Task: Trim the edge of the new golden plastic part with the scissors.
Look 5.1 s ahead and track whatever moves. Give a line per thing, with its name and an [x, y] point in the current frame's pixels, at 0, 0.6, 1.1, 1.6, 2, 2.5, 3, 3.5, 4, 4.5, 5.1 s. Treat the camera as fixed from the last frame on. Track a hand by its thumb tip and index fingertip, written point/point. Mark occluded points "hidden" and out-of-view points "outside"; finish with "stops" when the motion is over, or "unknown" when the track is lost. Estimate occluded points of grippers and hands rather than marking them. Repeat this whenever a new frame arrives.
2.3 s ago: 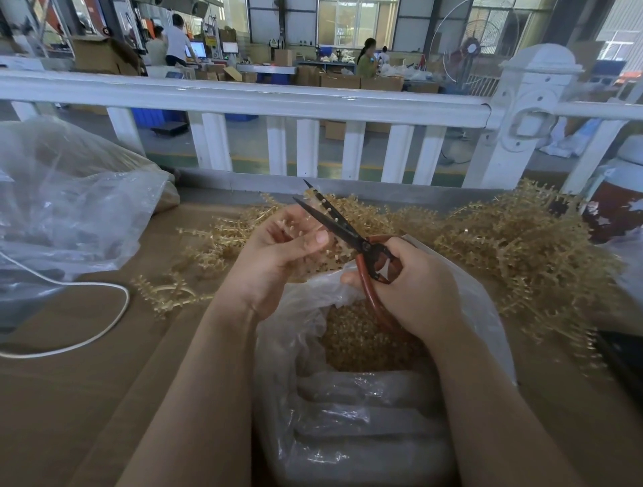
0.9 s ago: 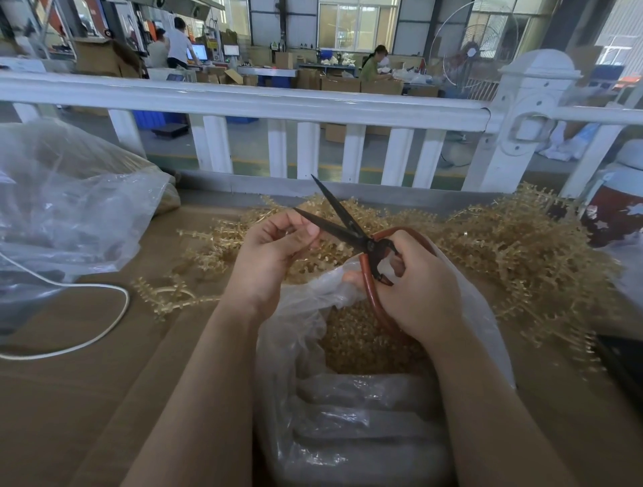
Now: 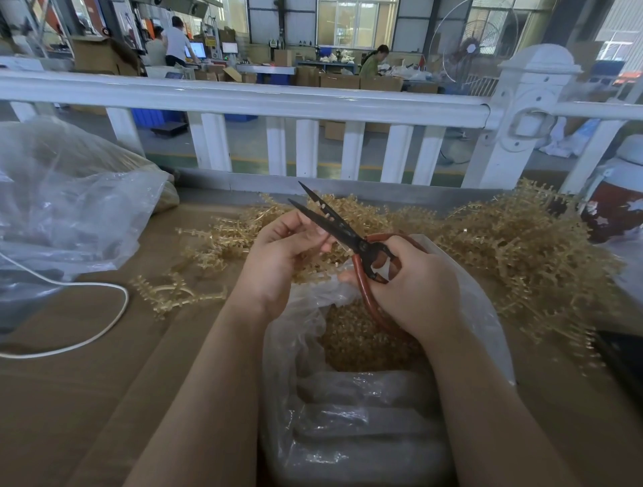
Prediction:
red-handled scissors: [362, 248] [361, 249] [367, 243] [364, 248] [362, 247] [361, 247] [376, 240] [373, 242] [366, 248] [372, 240] [363, 249]
golden plastic sprig: [321, 239] [319, 244] [321, 242] [324, 254] [325, 255] [324, 253] [332, 258] [345, 255] [348, 256] [334, 252] [326, 249]
left hand: [329, 233]/[332, 231] [322, 226]/[324, 235] [308, 221]/[315, 227] [331, 238]/[336, 232] [330, 233]/[342, 237] [326, 228]/[332, 242] [333, 236]/[339, 251] [347, 243]/[347, 238] [344, 248]/[341, 251] [333, 234]/[338, 240] [322, 229]/[332, 230]
right hand: [341, 269]/[367, 256] [342, 268]/[366, 255] [343, 266]/[374, 254] [345, 268]/[369, 258] [344, 269]/[366, 254] [340, 269]/[363, 257] [353, 253]/[368, 257] [353, 261]/[357, 258] [346, 267]/[354, 260] [344, 260]/[359, 253] [336, 274]/[360, 259]

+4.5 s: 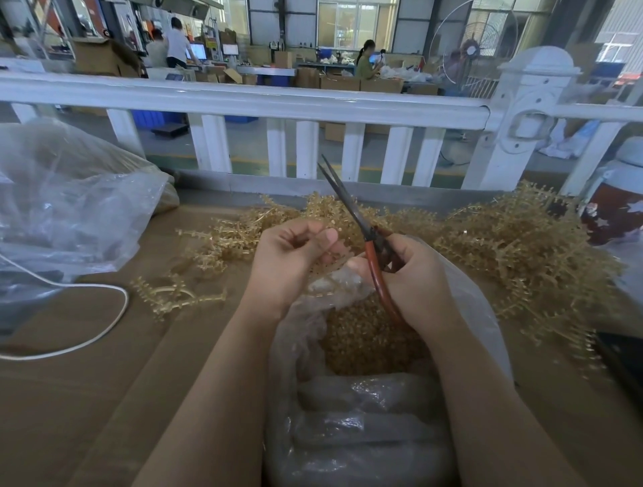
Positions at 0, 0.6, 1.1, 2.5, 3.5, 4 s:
red-handled scissors: [372, 241] [363, 250] [361, 252] [361, 251] [384, 232] [426, 217]
golden plastic sprig: [334, 253] [326, 250] [325, 252] [326, 253] [353, 243] [368, 233]
left hand: [333, 235]/[338, 241] [322, 230]/[332, 231] [319, 228]/[329, 230] [326, 234]/[331, 245] [340, 223]/[326, 209] [361, 271]/[360, 256]
right hand: [344, 261]/[359, 254] [336, 275]/[360, 260] [337, 274]/[361, 263] [338, 275]/[356, 257] [355, 256]/[362, 257] [388, 234]/[376, 243]

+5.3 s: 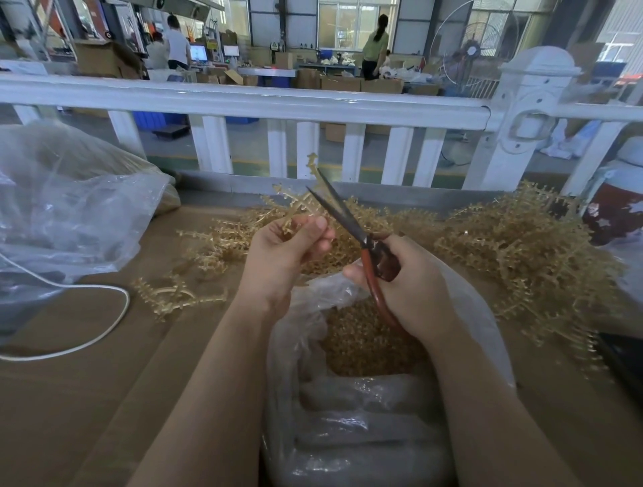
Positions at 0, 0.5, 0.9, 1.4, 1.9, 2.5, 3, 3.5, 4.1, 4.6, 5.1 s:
golden plastic sprig: [309, 201] [304, 198] [303, 196] [301, 195] [304, 203] [303, 202] [309, 207] [311, 208] [344, 228] [339, 226] [319, 222]
left hand: [324, 224]/[327, 227] [320, 223]/[326, 225] [317, 223]/[320, 226] [316, 223]/[317, 225] [328, 228]/[326, 229] [323, 229]/[325, 228] [332, 236]/[332, 234] [333, 233]/[333, 233] [356, 257]/[355, 252] [344, 241]/[341, 248] [325, 228]/[328, 232]
right hand: [343, 267]/[362, 256] [341, 273]/[365, 260] [342, 274]/[370, 273] [344, 272]/[364, 268] [341, 270]/[367, 262] [343, 275]/[367, 273] [344, 268]/[371, 258] [344, 268]/[369, 259] [353, 257]/[359, 264] [353, 257]/[361, 263] [341, 271]/[366, 257]

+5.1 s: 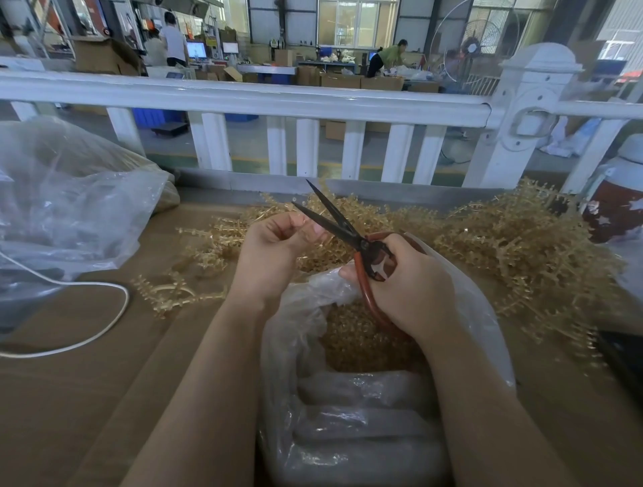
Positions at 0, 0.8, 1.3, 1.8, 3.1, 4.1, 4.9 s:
golden plastic sprig: [318, 219] [309, 216] [306, 212] [308, 211] [318, 226] [323, 230] [323, 232]
left hand: [323, 225]/[327, 230] [315, 222]/[320, 230] [314, 221]/[318, 230] [309, 218]/[318, 222] [321, 228]/[331, 229] [326, 230]/[333, 230] [326, 237]/[332, 231]
right hand: [340, 268]/[365, 255] [338, 268]/[369, 266] [339, 263]/[370, 263] [341, 265]/[373, 267] [339, 264]/[368, 256] [339, 266]/[369, 260] [336, 266]/[362, 256]

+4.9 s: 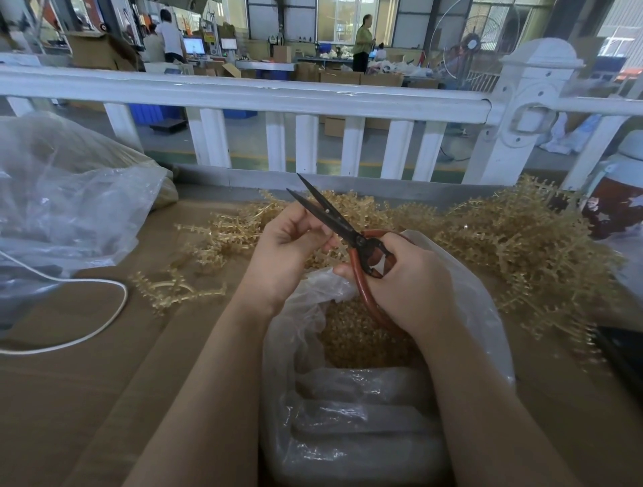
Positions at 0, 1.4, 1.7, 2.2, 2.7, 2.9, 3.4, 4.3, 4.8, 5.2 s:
red-handled scissors: [359, 241] [410, 211] [412, 210] [409, 212] [385, 225] [364, 235] [358, 243] stops
golden plastic sprig: [323, 229] [362, 225] [363, 223] [363, 225] [330, 215] [324, 214] [317, 216] stops
left hand: [327, 234]/[332, 228] [321, 210]/[316, 238] [363, 243]/[362, 251] [343, 238]/[359, 238] [319, 222]/[323, 216] [319, 225]/[320, 211] [317, 224]/[322, 214] [313, 220]/[322, 216] [314, 218]/[321, 212] [312, 218]/[318, 212]
right hand: [336, 262]/[362, 253] [367, 241]/[379, 239] [372, 238]/[383, 237] [371, 236]/[378, 241] [350, 246]/[370, 242] [334, 265]/[365, 256] [330, 275]/[359, 250] [337, 265]/[368, 256] stops

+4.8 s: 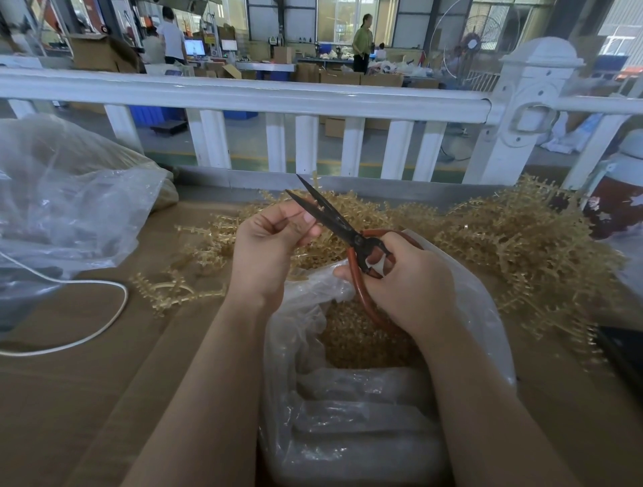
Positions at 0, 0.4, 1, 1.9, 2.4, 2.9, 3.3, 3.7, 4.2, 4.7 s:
red-handled scissors: [360, 241] [358, 242] [357, 241] [358, 241] [357, 241] [359, 239] [373, 227] [374, 228] [365, 234] [360, 239]
golden plastic sprig: [311, 213] [311, 212] [310, 212] [314, 215] [314, 214] [315, 216] [345, 245] [347, 246] [327, 222] [318, 224]
left hand: [311, 219]/[318, 213] [310, 218]/[315, 213] [308, 219]/[313, 214] [312, 223]/[318, 220] [312, 223]/[316, 222] [315, 225]/[317, 219] [348, 246]/[346, 237] [349, 233]/[350, 241] [325, 219]/[330, 219] [316, 222]/[326, 219]
right hand: [336, 266]/[363, 255] [335, 268]/[365, 258] [336, 266]/[362, 255] [336, 263]/[367, 256] [337, 265]/[365, 260] [336, 264]/[370, 270] [351, 247]/[355, 255] [353, 252]/[356, 255] [339, 258]/[358, 249] [335, 263]/[371, 255]

